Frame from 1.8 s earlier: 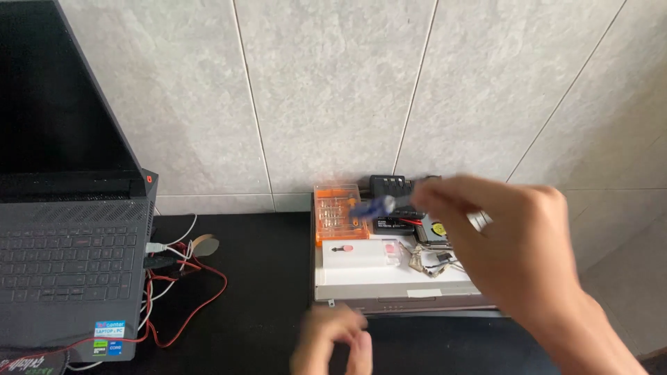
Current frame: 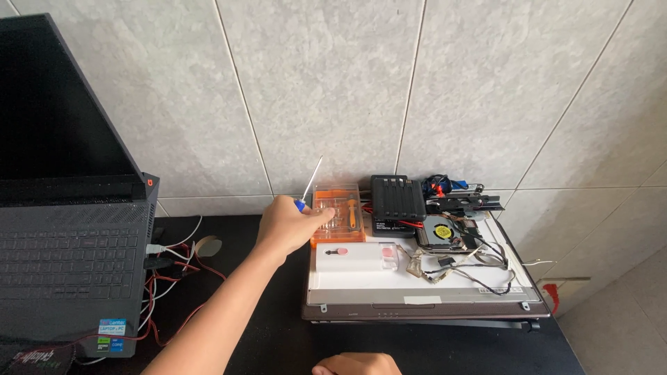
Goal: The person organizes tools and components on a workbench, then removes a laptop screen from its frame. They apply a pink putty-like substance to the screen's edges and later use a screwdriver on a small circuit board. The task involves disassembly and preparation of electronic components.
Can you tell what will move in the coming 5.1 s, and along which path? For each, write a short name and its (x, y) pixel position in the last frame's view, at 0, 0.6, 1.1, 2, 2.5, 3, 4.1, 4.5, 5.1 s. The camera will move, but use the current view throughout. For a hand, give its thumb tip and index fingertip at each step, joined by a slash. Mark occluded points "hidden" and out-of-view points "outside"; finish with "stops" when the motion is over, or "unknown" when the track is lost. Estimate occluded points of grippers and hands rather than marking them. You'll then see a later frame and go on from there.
blue-handled screwdriver: (305, 196) (313, 200) (296, 212) (267, 212) (166, 342) (172, 350) (155, 355) (156, 355) (164, 358)
orange screwdriver bit case: (339, 214) (336, 217) (334, 213) (319, 204) (245, 321) (238, 336) (223, 327) stops
left hand: (331, 214)/(302, 225) (328, 218)/(299, 223) (312, 226)/(314, 237) (299, 216)/(302, 226) (214, 326)/(226, 321) (205, 351)/(211, 348) (188, 338)/(187, 333) (191, 336)/(195, 336) (193, 342)/(198, 337)
right hand: (314, 368)/outside (346, 321)/(362, 347) (351, 227)/(361, 244) (336, 220)/(343, 226) (249, 370)/(267, 305) outside/(258, 333) (335, 248)/(341, 224) (364, 192)/(412, 189) (358, 204)/(396, 192)

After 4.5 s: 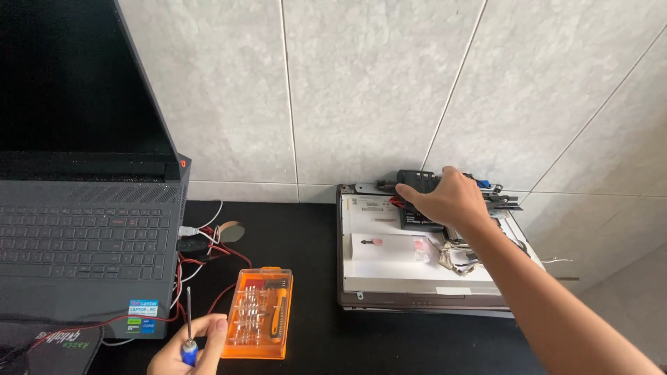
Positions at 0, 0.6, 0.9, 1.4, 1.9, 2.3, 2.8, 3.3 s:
blue-handled screwdriver: (190, 340) (199, 342) stops
black multimeter with red leads and black pack: (419, 199) (416, 203) (416, 202) (417, 195) (422, 194) (431, 190) (419, 189) (276, 220)
right hand: (398, 187)/(441, 187) (387, 199)/(422, 190) (398, 215)/(426, 189) (399, 210)/(423, 184) (401, 205)/(417, 197) (416, 196)/(421, 197) (397, 193)/(408, 199) (243, 222)/(283, 203)

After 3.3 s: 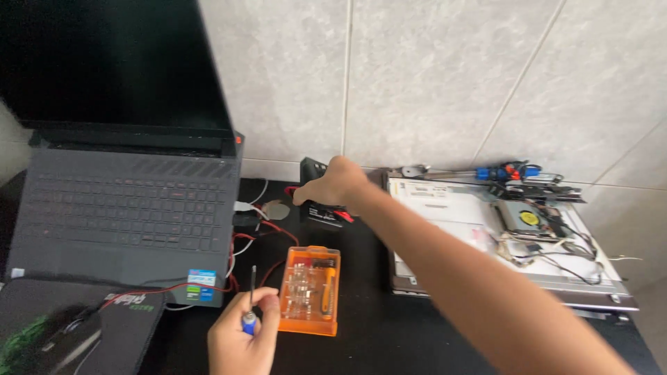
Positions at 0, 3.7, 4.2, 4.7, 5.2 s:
blue-handled screwdriver: (250, 314) (257, 333) (270, 315) (284, 295) (300, 274)
black multimeter with red leads and black pack: (323, 200) (301, 196) stops
blue soldering iron with cord: (500, 173) (500, 173) (500, 173) (484, 173) (498, 157)
left hand: (270, 299)/(277, 296) (293, 310)/(290, 306) (275, 307)/(270, 307) unknown

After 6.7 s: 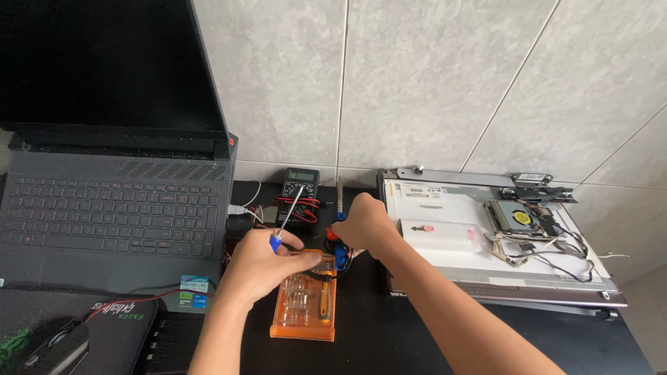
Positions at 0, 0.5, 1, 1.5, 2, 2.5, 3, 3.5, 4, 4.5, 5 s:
blue-handled screwdriver: (279, 234) (287, 246) (297, 249) (303, 252) (327, 239) (350, 241) (358, 250) (356, 251) (353, 247) (322, 233) (288, 218)
blue soldering iron with cord: (340, 231) (351, 237) (340, 240) (349, 251) (360, 260) (372, 247) stops
black plastic laptop parts: (539, 194) (539, 194) (539, 194) (539, 194) (539, 194) (539, 194) (539, 194) (544, 188) (538, 189) (546, 175) (382, 196)
left hand: (320, 259)/(301, 251) (316, 294)/(275, 218) (310, 289)/(276, 217) (315, 282)/(300, 239) (338, 258)/(329, 231) (363, 255)/(351, 248) (366, 257)/(360, 255) (367, 253)/(359, 261) (368, 251)/(357, 251) (344, 234)/(337, 238) (314, 218)/(316, 229)
right hand: (339, 229)/(348, 228) (356, 231)/(362, 232) (335, 234)/(348, 238) (355, 241)/(353, 235) (366, 231)/(365, 227) (443, 250)/(430, 240) (570, 201)/(543, 175) (546, 201)/(537, 202) (543, 199)/(545, 204) (548, 191)/(558, 200) (378, 208)/(403, 215)

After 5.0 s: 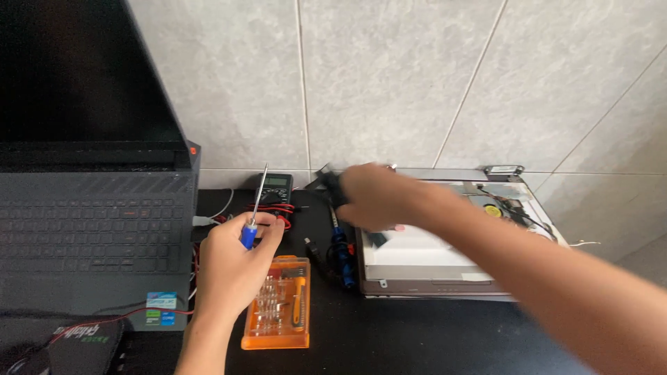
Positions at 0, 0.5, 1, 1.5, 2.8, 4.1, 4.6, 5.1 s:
blue-handled screwdriver: (251, 226) (237, 222) (248, 223) (258, 228) (275, 234) (252, 230) (224, 221) (231, 223)
black plastic laptop parts: (344, 198) (335, 205) (329, 211) (323, 216) (323, 216) (323, 216) hidden hidden
laptop cooling fan with cables: (492, 211) (492, 211) (492, 211) (492, 211) (494, 221) (402, 189) (315, 215) (306, 221)
left hand: (279, 224)/(282, 235) (265, 220)/(270, 229) (275, 221)/(279, 230) (287, 227)/(289, 228) (304, 234)/(305, 240) (285, 231)/(285, 228) (255, 219)/(260, 218) (262, 220)/(265, 219)
right hand: (347, 209)/(371, 215) (314, 216)/(315, 218) (309, 221)/(313, 211) (439, 203)/(429, 167) (500, 246)/(487, 200) (395, 216)/(425, 198) (290, 211)/(322, 203) (296, 214)/(320, 210)

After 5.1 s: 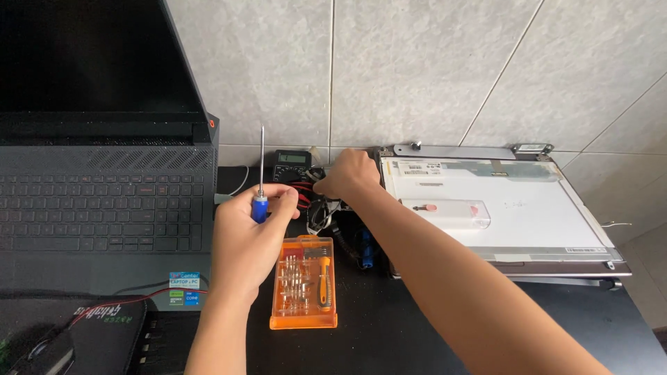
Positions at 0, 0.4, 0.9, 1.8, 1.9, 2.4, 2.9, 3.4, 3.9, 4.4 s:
blue-handled screwdriver: (261, 197) (263, 197) (265, 196) (216, 191) (215, 190) (215, 189) (220, 189) (230, 191) (236, 193) (246, 195)
laptop cooling fan with cables: (327, 198) (324, 196) (325, 193) (338, 178) stops
white cleaning kit case with clear cap: (445, 214) (445, 214) (445, 214) (389, 225) (357, 233) (297, 238) (302, 261) (301, 272) stops
left hand: (295, 194)/(295, 194) (296, 195)/(296, 195) (299, 195)/(301, 196) (259, 180)/(265, 184) (256, 179)/(263, 185) (256, 179)/(263, 185) (262, 181)/(268, 186) (270, 182)/(275, 187) (276, 187)/(281, 192) (287, 187)/(290, 192)
right hand: (317, 190)/(342, 186) (325, 190)/(343, 183) (311, 185)/(339, 177) (396, 253)/(381, 214) (367, 261)/(354, 234) (305, 257)/(309, 240) (278, 275)/(308, 250) (280, 334)/(326, 263) (322, 352)/(336, 290) (544, 350)/(553, 296)

